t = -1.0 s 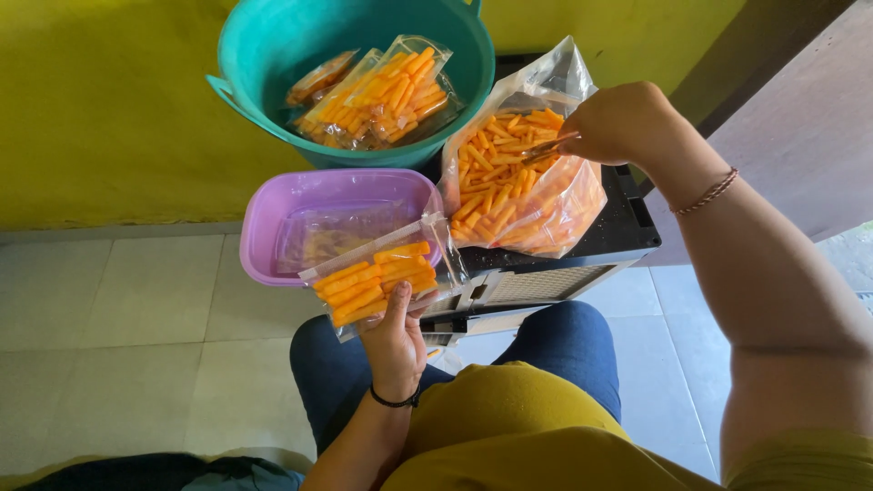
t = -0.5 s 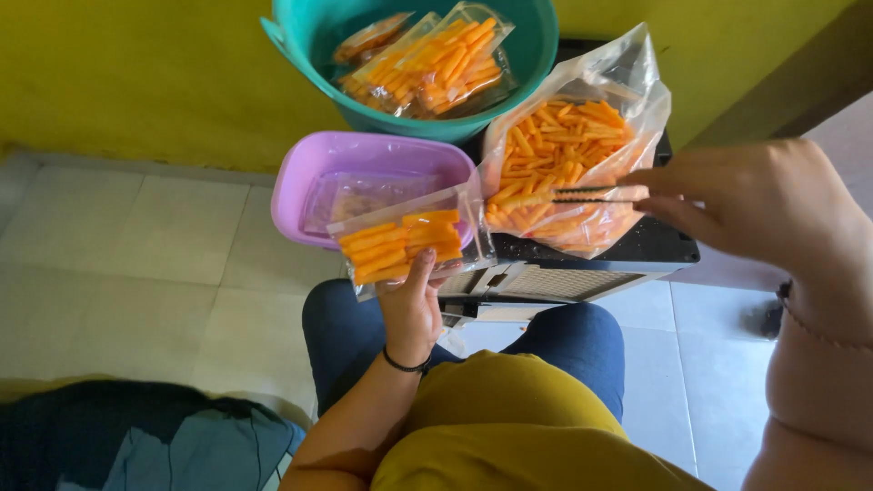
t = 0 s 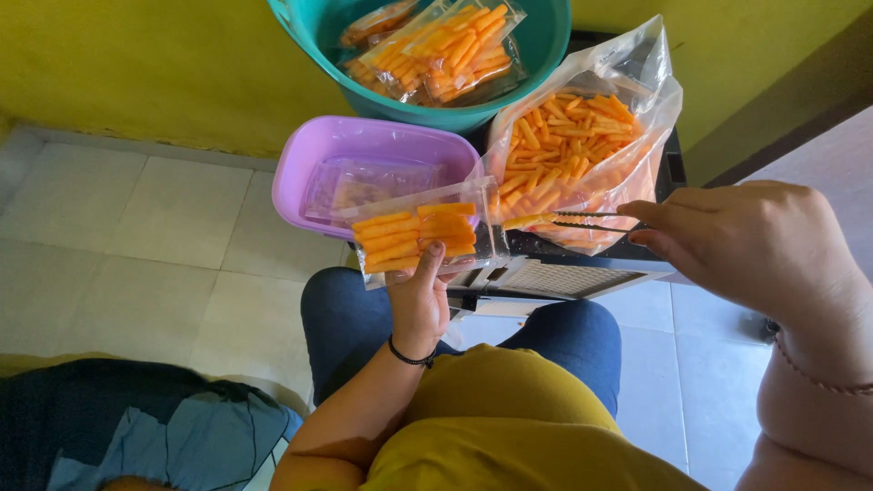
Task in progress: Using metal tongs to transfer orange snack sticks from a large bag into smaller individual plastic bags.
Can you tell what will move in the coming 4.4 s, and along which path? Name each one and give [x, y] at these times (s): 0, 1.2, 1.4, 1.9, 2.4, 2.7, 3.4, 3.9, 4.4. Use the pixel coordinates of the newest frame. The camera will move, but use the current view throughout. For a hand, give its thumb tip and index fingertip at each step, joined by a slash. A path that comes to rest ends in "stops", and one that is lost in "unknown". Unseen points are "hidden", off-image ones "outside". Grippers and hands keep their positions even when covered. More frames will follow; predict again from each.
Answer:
metal tongs: [597, 221] [586, 247] [590, 241] [576, 254] [581, 222] [586, 208] [585, 234] [576, 243] [570, 241]
small clear bag of orange snack sticks: [420, 235] [450, 237] [445, 235] [448, 235] [442, 231] [453, 234] [458, 231] [461, 236] [461, 238]
orange snack stick: [529, 221] [520, 249] [521, 242] [516, 243] [514, 221] [523, 217] [519, 230] [506, 240] [501, 239]
left hand: [436, 251]/[423, 226] [454, 254]/[465, 241] [457, 249]/[461, 234] [453, 251]/[467, 239] [459, 245]/[468, 232] [467, 249]/[473, 233] [464, 249]/[479, 240] [478, 255]/[489, 244] [485, 259]/[493, 242]
right hand: [647, 225]/[651, 208] [630, 258]/[615, 237] [632, 250]/[613, 230] [618, 261]/[601, 240] [626, 215]/[624, 206] [627, 192]/[645, 197] [622, 225]/[651, 235] [614, 236]/[632, 235] [612, 242]/[605, 228]

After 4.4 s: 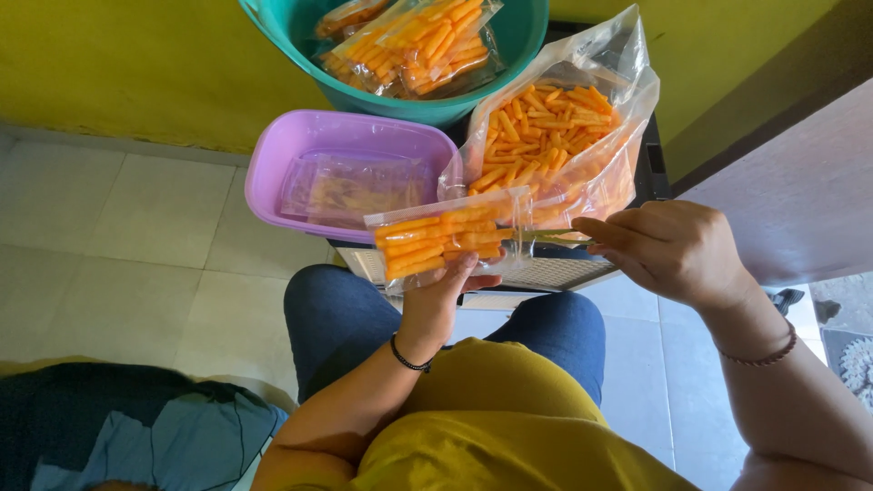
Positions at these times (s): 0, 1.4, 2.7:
metal tongs: [552, 237] [582, 108] [612, 112]
small clear bag of orange snack sticks: [445, 237] [386, 223] [394, 226]
left hand: [468, 258]/[477, 240] [415, 243]/[412, 215] [420, 243]/[422, 220]
right hand: [594, 238]/[587, 224] [603, 111]/[603, 101] [647, 122]/[649, 104]

